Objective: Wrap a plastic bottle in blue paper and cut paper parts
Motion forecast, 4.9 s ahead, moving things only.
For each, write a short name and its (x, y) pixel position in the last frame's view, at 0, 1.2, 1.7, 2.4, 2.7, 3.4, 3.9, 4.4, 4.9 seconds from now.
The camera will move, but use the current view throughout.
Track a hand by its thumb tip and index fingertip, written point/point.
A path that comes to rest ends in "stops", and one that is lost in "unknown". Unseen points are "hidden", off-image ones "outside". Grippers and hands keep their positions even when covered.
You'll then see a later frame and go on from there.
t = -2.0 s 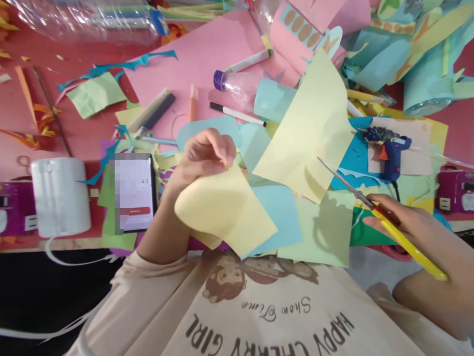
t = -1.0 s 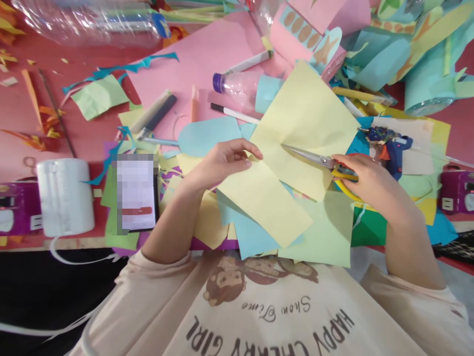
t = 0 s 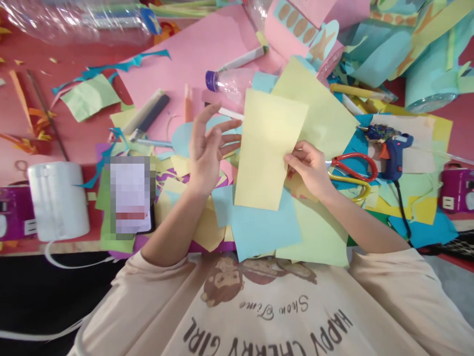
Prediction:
small pale yellow paper piece: (267, 148) (268, 140) (261, 171) (264, 165) (263, 164) (264, 168) stops
left hand: (223, 131)/(223, 109) (244, 145)/(239, 130) (250, 155)/(253, 147) (254, 158)/(253, 142) stops
right hand: (284, 155)/(287, 155) (309, 141)/(292, 152) (285, 159)/(291, 168) (289, 155)/(293, 163) stops

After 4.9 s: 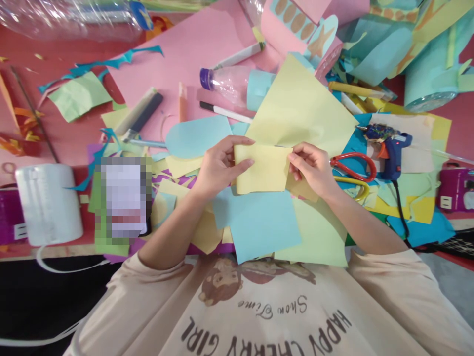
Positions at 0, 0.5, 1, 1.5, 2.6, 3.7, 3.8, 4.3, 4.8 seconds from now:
small pale yellow paper piece: (261, 169) (269, 163) (273, 163) (273, 159) (274, 159) (276, 157) (276, 155) (281, 149) (279, 148)
left hand: (253, 161)/(251, 145) (245, 152)/(240, 131) (249, 154)/(237, 148) (249, 151)/(249, 156) (249, 157)/(251, 135) (247, 159)/(255, 143) (247, 163)/(255, 140) (254, 161)/(258, 159) (252, 159)/(253, 158)
right hand: (287, 154)/(292, 163) (295, 146)/(300, 157) (296, 144)/(303, 154) (298, 143)/(305, 154) (300, 141)/(305, 152) (302, 140)/(306, 150) (303, 139)/(308, 149) (307, 134)/(312, 146) (309, 135)/(313, 146)

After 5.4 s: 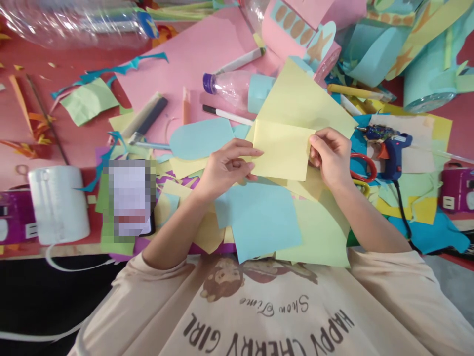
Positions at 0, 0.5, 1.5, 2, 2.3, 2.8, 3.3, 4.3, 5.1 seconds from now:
red and yellow scissors: (355, 172) (355, 172) (355, 172) (355, 172) (355, 172) (355, 172) (329, 168) (366, 183) (336, 194)
small pale yellow paper piece: (281, 150) (285, 150) (266, 172) (269, 174) (266, 157) (273, 169) (259, 165) (259, 167) (265, 173)
left hand: (257, 165)/(262, 154) (256, 173)/(265, 152) (244, 159)/(242, 142) (254, 156)/(253, 151) (248, 150)/(242, 138) (256, 175)/(262, 163) (246, 175)/(247, 161) (248, 182)/(248, 161) (252, 191)/(256, 169)
right hand: (308, 136)/(313, 145) (311, 133)/(316, 144) (283, 175)/(283, 145) (288, 159)/(287, 152) (285, 163)/(291, 158) (295, 162)/(306, 170) (348, 176)/(337, 156) (358, 195)/(358, 176) (326, 212)/(322, 188)

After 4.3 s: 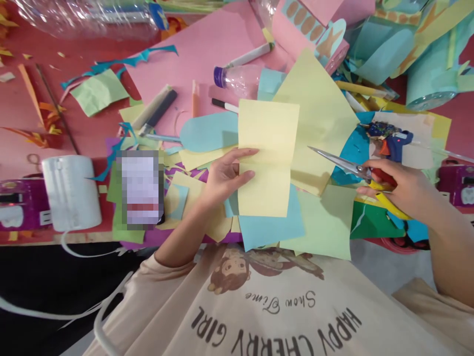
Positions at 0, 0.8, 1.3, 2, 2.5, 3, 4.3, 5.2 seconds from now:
red and yellow scissors: (368, 176) (339, 187) (337, 184) (335, 184) (336, 184) (328, 187) (323, 187) (320, 188)
small pale yellow paper piece: (267, 159) (272, 166) (272, 166) (270, 167) (270, 164) (274, 166) stops
left hand: (255, 173)/(256, 153) (258, 183)/(263, 162) (258, 183)/(263, 162) (260, 182)/(266, 161) (260, 182)/(266, 161) (262, 184)/(268, 163) (264, 183)/(270, 165) (265, 184)/(272, 165)
right hand: (360, 188)/(360, 170) (329, 203)/(324, 182) (327, 200)/(323, 182) (329, 200)/(325, 183) (329, 202)/(324, 182) (321, 201)/(319, 184) (317, 201)/(316, 186) (314, 203)/(314, 186)

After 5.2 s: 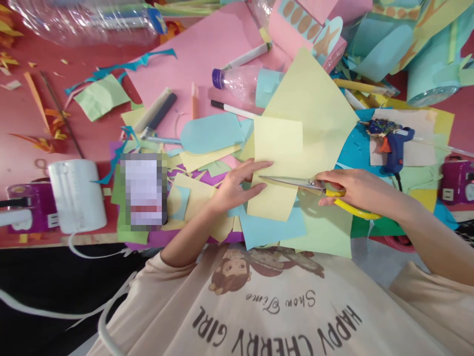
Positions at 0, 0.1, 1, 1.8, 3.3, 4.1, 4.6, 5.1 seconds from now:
red and yellow scissors: (321, 187) (321, 187) (317, 186) (315, 187) (343, 164) stops
small pale yellow paper piece: (276, 168) (276, 168) (278, 167) (277, 168) (277, 180) (273, 167) stops
left hand: (265, 184)/(271, 164) (265, 185)/(272, 165) (264, 183)/(272, 164) (264, 184)/(272, 165) (276, 165)/(279, 151) (273, 153)/(271, 148) (272, 157)/(278, 150) (276, 155)/(275, 152)
right hand: (314, 202)/(314, 185) (313, 202)/(314, 186) (309, 201)/(311, 185) (308, 201)/(307, 187) (285, 163)/(282, 153) (288, 149)/(292, 151) (292, 144)/(284, 152) (286, 152)/(282, 150)

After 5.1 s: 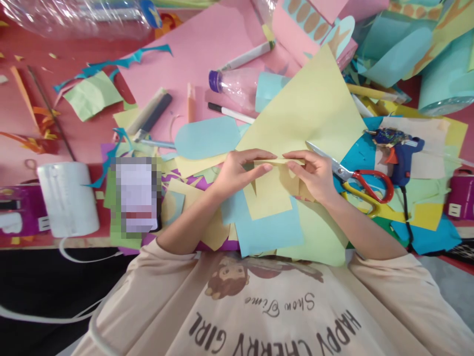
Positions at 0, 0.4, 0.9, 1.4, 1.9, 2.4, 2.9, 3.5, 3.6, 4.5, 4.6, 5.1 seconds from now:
left hand: (275, 166)/(275, 160) (275, 164)/(276, 160) (273, 164)/(274, 161) (274, 165)/(274, 164) (276, 166)/(274, 166) (271, 160)/(273, 159) (266, 158)/(273, 153) (264, 158)/(270, 153) (264, 158)/(270, 153) (273, 164)/(273, 164) stops

